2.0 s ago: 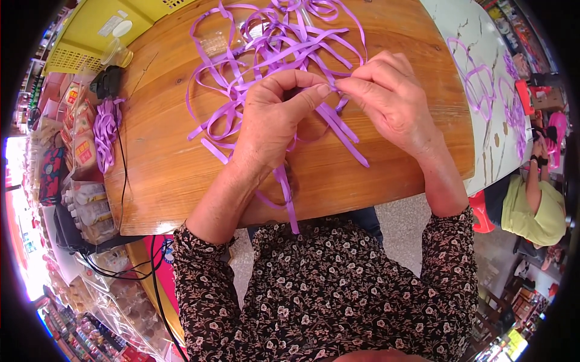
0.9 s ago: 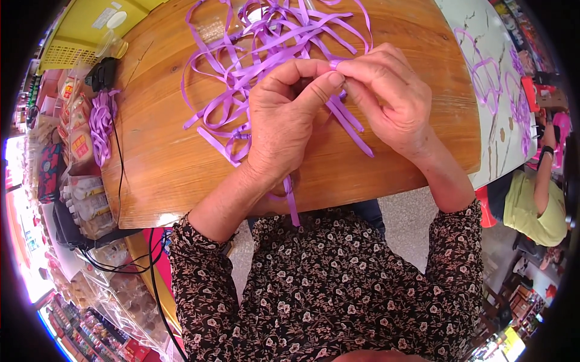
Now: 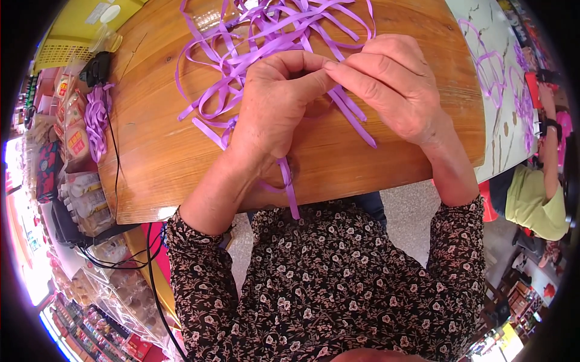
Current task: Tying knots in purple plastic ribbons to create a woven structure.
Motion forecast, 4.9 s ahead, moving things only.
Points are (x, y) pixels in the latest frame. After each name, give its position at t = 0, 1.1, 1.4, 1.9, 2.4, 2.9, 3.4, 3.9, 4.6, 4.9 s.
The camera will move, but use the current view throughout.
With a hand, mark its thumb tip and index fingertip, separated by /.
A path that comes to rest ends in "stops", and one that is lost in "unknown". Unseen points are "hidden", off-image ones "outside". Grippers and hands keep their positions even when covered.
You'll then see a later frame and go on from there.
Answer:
purple ribbon with clasp ends: (332, 69) (342, 62) (346, 63) (352, 62) (353, 64) (352, 69) (367, 68) (356, 64) (346, 63) (349, 60)
left hand: (335, 67)/(334, 70) (342, 68)/(340, 64) (347, 71)/(345, 66) (340, 60)/(348, 60) (343, 66)/(350, 61) (346, 72)/(349, 66) (354, 79)/(357, 66) (345, 70)/(348, 67) (334, 61)/(333, 60) (327, 62)/(328, 57)
right hand: (360, 88)/(342, 63) (360, 67)/(359, 62) (361, 67)/(358, 63) (364, 61)/(357, 57) (365, 72)/(362, 53) (365, 78)/(361, 64) (377, 68)/(382, 61) (372, 65)/(363, 35) (368, 64)/(366, 52) (378, 59)/(377, 23)

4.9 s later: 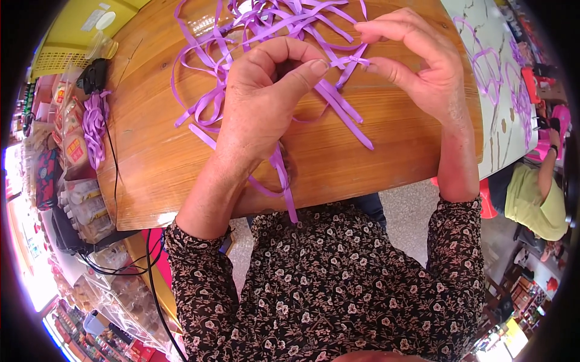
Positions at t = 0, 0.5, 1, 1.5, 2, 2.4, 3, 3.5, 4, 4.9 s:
purple ribbon with clasp ends: (344, 62) (343, 71) (340, 64) (345, 57) (353, 34) (343, 17) (329, 66) (329, 68) outside (245, 26)
left hand: (322, 64)/(323, 59) (330, 70)/(328, 70) (319, 63)/(313, 60) (318, 62)/(316, 60) (324, 67)/(322, 55) (282, 54)/(281, 43) (314, 73)/(320, 60) (311, 75)/(311, 66) (125, 89)/(123, 86) (84, 121)/(87, 107)
right hand: (374, 60)/(371, 24) (359, 80)/(357, 60) (364, 74)/(361, 54) (358, 75)/(353, 41) (458, 19)/(449, 12) (484, 15)/(475, 4) (340, 84)/(335, 48) (359, 68)/(351, 53) (511, 26)/(504, 21) (517, 37)/(513, 25)

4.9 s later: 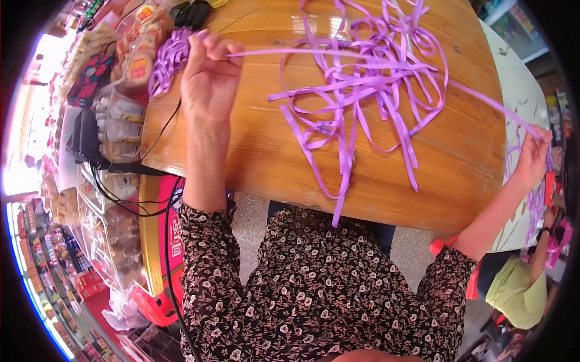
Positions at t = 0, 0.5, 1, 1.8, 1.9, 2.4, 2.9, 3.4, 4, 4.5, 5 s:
purple ribbon with clasp ends: (372, 57) (377, 93) (404, 111) (417, 138) (418, 137) (418, 142) (418, 150) (407, 124) (400, 116) (400, 116) (404, 120)
left hand: (189, 44)/(200, 34) (336, 84)/(345, 67) (402, 121)/(415, 102) (407, 137)/(415, 113) (408, 135)/(413, 122) (406, 139)/(408, 135) (404, 147)/(406, 142) (397, 126)/(400, 120) (389, 123)/(395, 110) (393, 122)/(394, 113) (389, 127)/(394, 117)
right hand: (548, 140)/(549, 129) (467, 108)/(470, 88) (425, 135)/(428, 112) (415, 147)/(419, 128) (415, 145)/(419, 128) (412, 152)/(416, 126) (414, 156)/(417, 139) (405, 133)/(405, 117) (422, 128)/(417, 100) (417, 132)/(418, 115) (424, 124)/(425, 115)

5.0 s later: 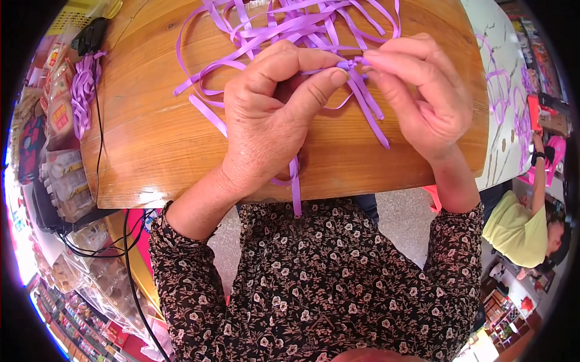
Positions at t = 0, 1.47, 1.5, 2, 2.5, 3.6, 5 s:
purple ribbon with clasp ends: (351, 64) (361, 69) (360, 69) (367, 71) (356, 86) (356, 58) (361, 102)
left hand: (331, 79)/(335, 63) (343, 76)/(347, 68) (342, 76)/(348, 68) (340, 75)/(332, 27) (345, 96)/(350, 70) (337, 73)/(349, 66) (349, 112)/(349, 117)
right hand: (382, 63)/(380, 50) (389, 65)/(388, 43) (386, 69)/(385, 45) (381, 79)/(374, 61) (376, 85)/(361, 36) (383, 81)/(384, 55) (363, 114)/(361, 88)

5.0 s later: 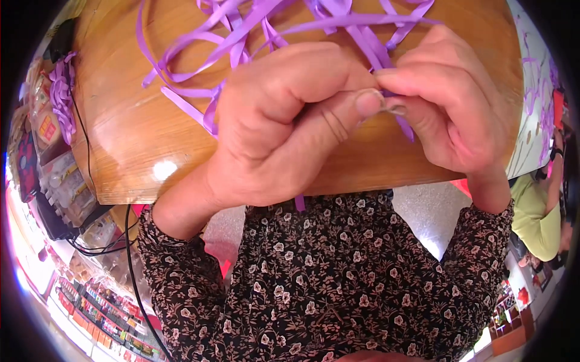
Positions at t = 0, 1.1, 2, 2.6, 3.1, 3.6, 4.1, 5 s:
purple ribbon with clasp ends: (384, 92) (378, 72) (372, 58) (371, 54) (382, 58) (380, 50) (382, 57) (385, 86)
left hand: (367, 105)/(365, 110) (362, 87)/(363, 72) (371, 78)/(363, 51) (377, 80)/(370, 57) (369, 75)/(373, 54) (353, 63)/(370, 58) (362, 79)/(371, 57) (364, 92)/(370, 82)
right hand: (386, 107)/(386, 73) (408, 75)/(397, 55) (445, 68)/(409, 44) (419, 69)/(399, 36) (400, 76)/(402, 47) (403, 76)/(393, 32) (400, 67)/(389, 35) (400, 95)/(404, 69)

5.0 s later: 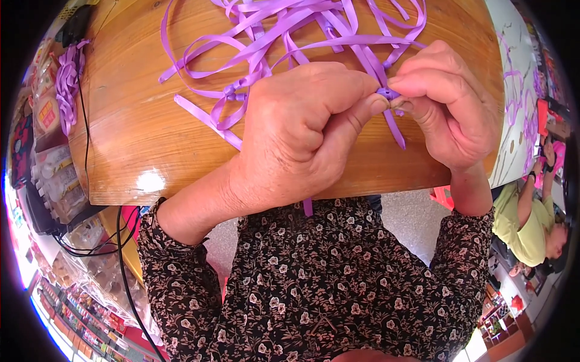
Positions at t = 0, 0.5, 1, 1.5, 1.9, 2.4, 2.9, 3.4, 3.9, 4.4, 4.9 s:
purple ribbon with clasp ends: (387, 93) (392, 108) (395, 112) (403, 100) (395, 96) (392, 95) (396, 126) (395, 95) (392, 93) (394, 118) (390, 87)
left hand: (369, 98)/(374, 90) (365, 115)/(371, 101) (368, 119)/(374, 103) (377, 111)/(380, 92) (375, 105)/(380, 87) (369, 100)/(375, 82) (365, 128)/(385, 113) (377, 107)/(379, 92) (375, 102)/(377, 90) (357, 129)/(377, 111) (371, 94)/(377, 81)
right hand: (399, 100)/(403, 79) (397, 117)/(399, 93) (397, 118)/(398, 101) (404, 130)/(391, 106) (396, 108)/(404, 64) (396, 110)/(403, 76) (395, 132)/(402, 120) (430, 118)/(395, 99) (400, 108)/(402, 69) (397, 118)/(403, 106) (403, 104)/(392, 91)

